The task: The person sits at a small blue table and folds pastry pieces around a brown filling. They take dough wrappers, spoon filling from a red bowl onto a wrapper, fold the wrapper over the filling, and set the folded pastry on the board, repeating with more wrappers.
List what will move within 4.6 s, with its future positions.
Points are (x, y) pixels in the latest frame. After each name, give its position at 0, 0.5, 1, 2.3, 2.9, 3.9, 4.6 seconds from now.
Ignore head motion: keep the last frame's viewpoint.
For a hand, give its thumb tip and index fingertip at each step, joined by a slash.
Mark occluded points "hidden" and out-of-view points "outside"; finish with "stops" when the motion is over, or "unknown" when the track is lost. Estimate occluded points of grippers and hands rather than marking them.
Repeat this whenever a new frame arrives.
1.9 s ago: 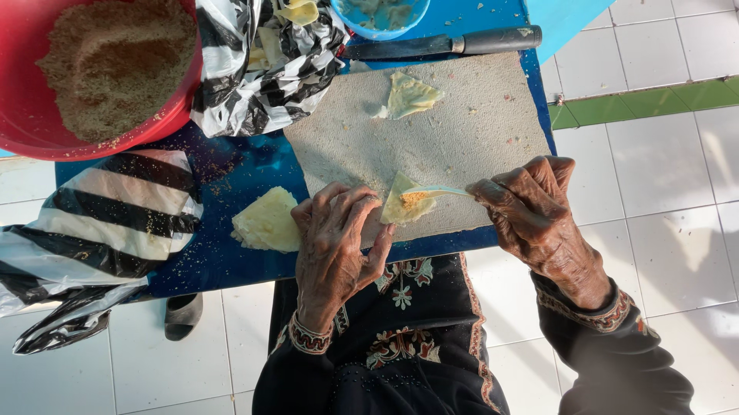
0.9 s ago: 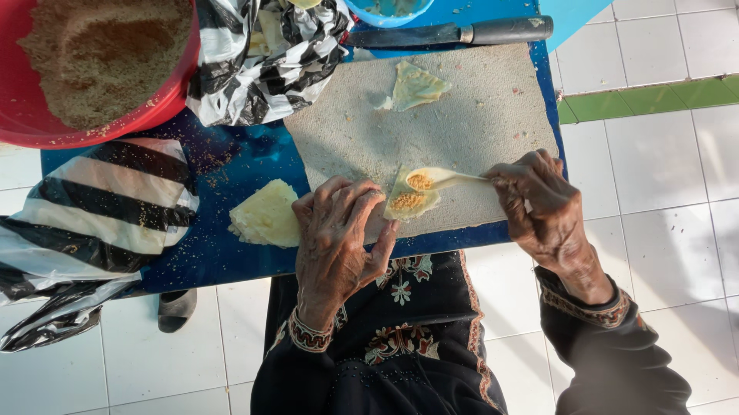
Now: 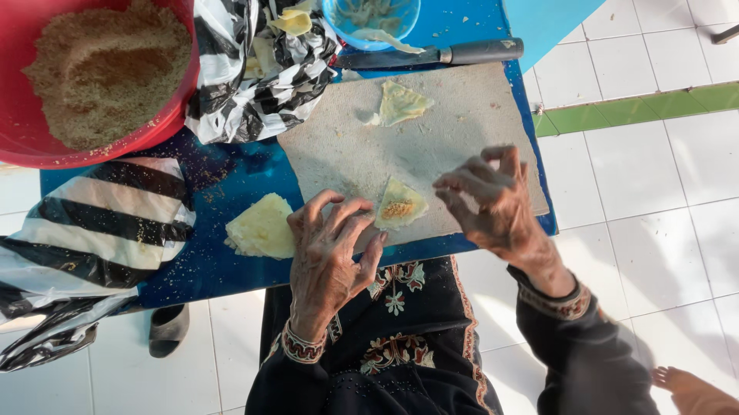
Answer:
left hand: (380, 238)/(371, 222) (375, 228)/(371, 217) (388, 222)/(387, 210) (389, 237)/(387, 222) (388, 229)/(386, 213) (385, 223)/(387, 208) (386, 225)/(388, 206)
right hand: (436, 196)/(437, 185) (418, 210)/(420, 195) (414, 209)/(418, 197) (401, 226)/(405, 209) (403, 238)/(397, 208) (394, 218)/(396, 206) (396, 227)/(392, 203)

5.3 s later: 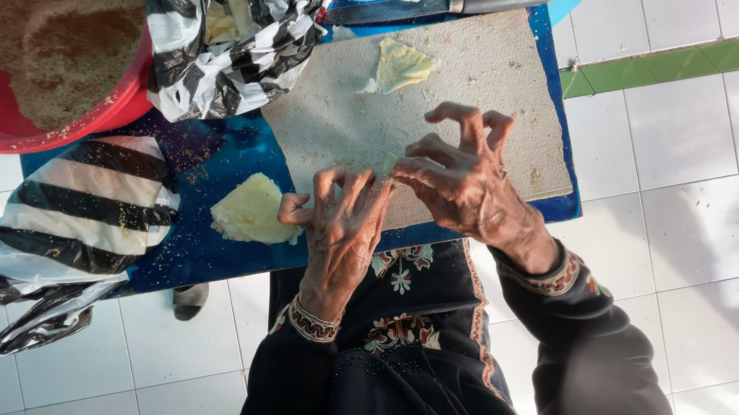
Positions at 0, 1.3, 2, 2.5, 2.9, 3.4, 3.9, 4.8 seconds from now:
pale yellow pastry wrapper: (389, 171) (386, 168) (382, 148) (385, 144) (374, 150) (382, 165) (343, 194) (205, 173)
left hand: (387, 199)/(389, 174) (384, 184)/(382, 163) (374, 191)/(378, 146) (376, 183)/(371, 136) (372, 168)/(367, 139) (381, 182)/(377, 159) (343, 206)/(327, 187) (238, 195)/(213, 175)
right hand: (394, 190)/(397, 170) (411, 182)/(398, 158) (386, 187)/(388, 132) (389, 167)/(393, 136) (388, 169)/(381, 141) (402, 174)/(399, 147) (386, 185)/(378, 153) (416, 89)/(418, 73)

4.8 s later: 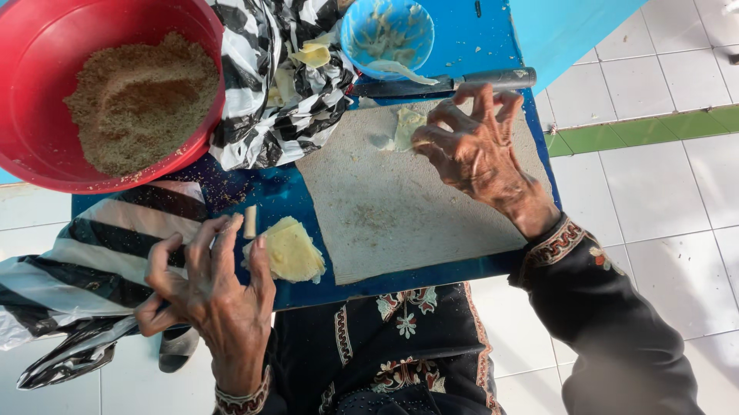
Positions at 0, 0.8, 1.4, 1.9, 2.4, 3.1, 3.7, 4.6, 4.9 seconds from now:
pale yellow pastry wrapper: (408, 129) (402, 214) (404, 222) stops
left hand: (264, 238)/(244, 220) (375, 262)/(363, 232) (402, 255)/(388, 226) (406, 258)/(398, 220) (432, 257)/(425, 226) (434, 265)/(417, 227) (444, 264)/(430, 217) (429, 253)/(404, 222) (431, 256)/(407, 226)
right hand: (420, 150)/(421, 138) (417, 239)/(413, 223) (443, 161)/(432, 139) (229, 114)/(224, 87) (236, 93)/(248, 93) (190, 137)/(172, 125) (227, 119)/(211, 98) (249, 98)/(223, 55) (421, 44)/(427, 26)

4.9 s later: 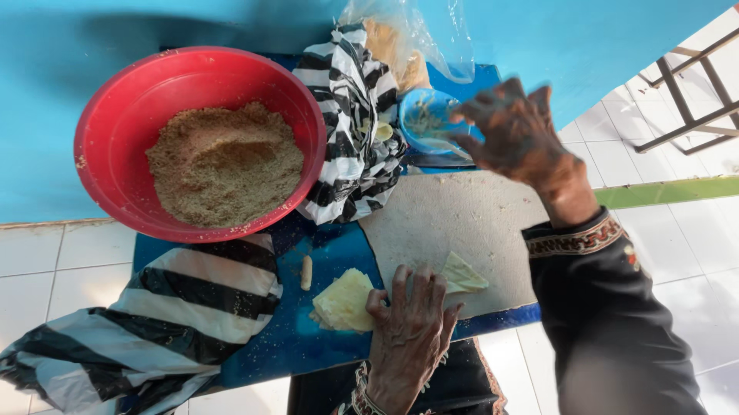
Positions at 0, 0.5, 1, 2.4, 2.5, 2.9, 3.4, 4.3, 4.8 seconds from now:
white plastic spoon: (439, 143) (456, 145) (466, 130) (307, 161) (376, 188) (471, 265) (461, 283) (303, 158) (235, 169)
left hand: (457, 309)/(436, 282) (454, 306)/(432, 280) (456, 304)/(433, 280) (446, 304)/(428, 275) (447, 304)/(428, 281) (430, 299)/(417, 278) (418, 302)/(404, 281) (420, 299)/(403, 286) (418, 292)/(409, 289)
right hand: (450, 133)/(454, 120) (491, 151)/(480, 140) (513, 140)/(502, 134) (368, 135)/(351, 140) (435, 166)/(416, 168) (516, 262)/(501, 257) (497, 297)/(492, 291) (359, 185)/(356, 167) (469, 290)/(465, 266)

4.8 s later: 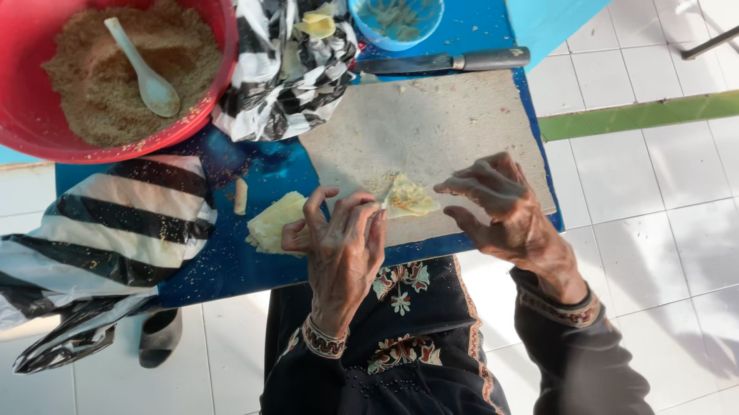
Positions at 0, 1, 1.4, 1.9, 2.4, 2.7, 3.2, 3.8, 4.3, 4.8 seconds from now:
left hand: (385, 216)/(374, 212) (390, 223)/(387, 202) (385, 234)/(393, 216) (387, 224)/(391, 209) (390, 220)/(397, 202) (392, 225)/(402, 201) (390, 219)/(399, 202) (389, 215)/(396, 198) stops
right hand: (441, 213)/(435, 186) (404, 221)/(408, 203) (411, 233)/(409, 211) (406, 237)/(402, 212) (406, 215)/(409, 202) (412, 219)/(408, 200) (408, 217)/(410, 203) (408, 219)/(409, 197) (403, 220)/(408, 193) (400, 214)/(407, 187)

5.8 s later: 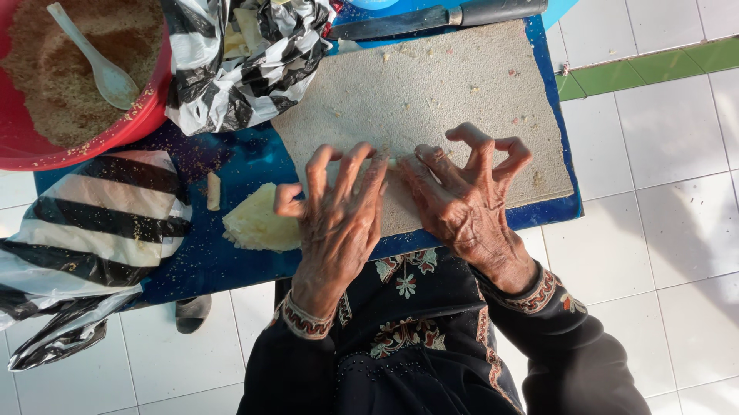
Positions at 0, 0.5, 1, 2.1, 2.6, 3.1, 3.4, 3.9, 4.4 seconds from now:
pale yellow pastry wrapper: (393, 164) hidden hidden (362, 141) (253, 160) (238, 170) stops
stack of yellow dough wrappers: (260, 219) (260, 219) (260, 219) (260, 219) (260, 219) (260, 219) (270, 218) (392, 195) hidden
left hand: (374, 194)/(377, 158) (300, 198)/(269, 169) (308, 189)/(249, 160) (258, 189)/(230, 159) (200, 221)/(191, 184) (204, 221)/(194, 182) (216, 211)/(206, 174) (235, 209)/(211, 182) (253, 272)/(184, 256)
right hand: (402, 182)/(405, 158) (394, 184)/(388, 160) (373, 170)/(365, 152) (364, 149)/(364, 137) (262, 171)/(253, 153) (266, 175)/(247, 156) (305, 212)/(288, 175) (414, 182)/(414, 145) (417, 212)/(413, 175)

